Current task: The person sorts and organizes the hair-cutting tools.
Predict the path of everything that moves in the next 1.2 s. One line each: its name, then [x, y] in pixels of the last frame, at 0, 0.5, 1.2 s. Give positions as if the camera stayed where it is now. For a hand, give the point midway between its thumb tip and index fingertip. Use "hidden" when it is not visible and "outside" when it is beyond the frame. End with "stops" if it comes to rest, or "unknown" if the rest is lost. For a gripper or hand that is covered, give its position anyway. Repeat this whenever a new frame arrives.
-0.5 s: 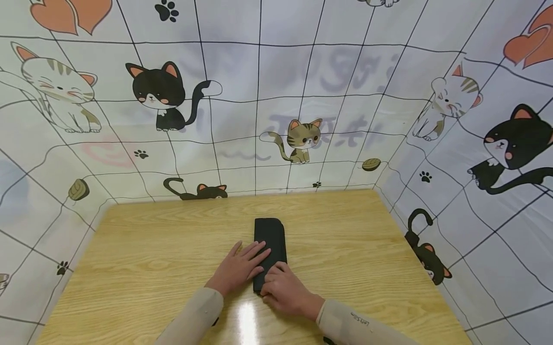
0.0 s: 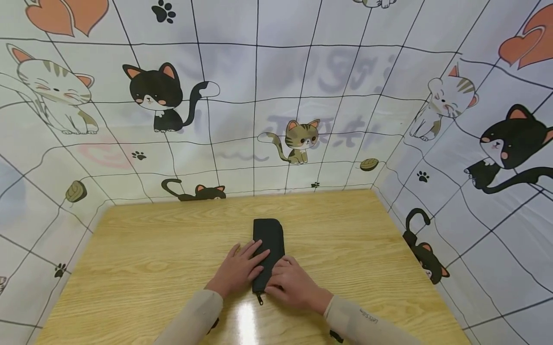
left hand: [269, 260] [272, 256] [282, 261]
right hand: [270, 290] [300, 255] [313, 243]

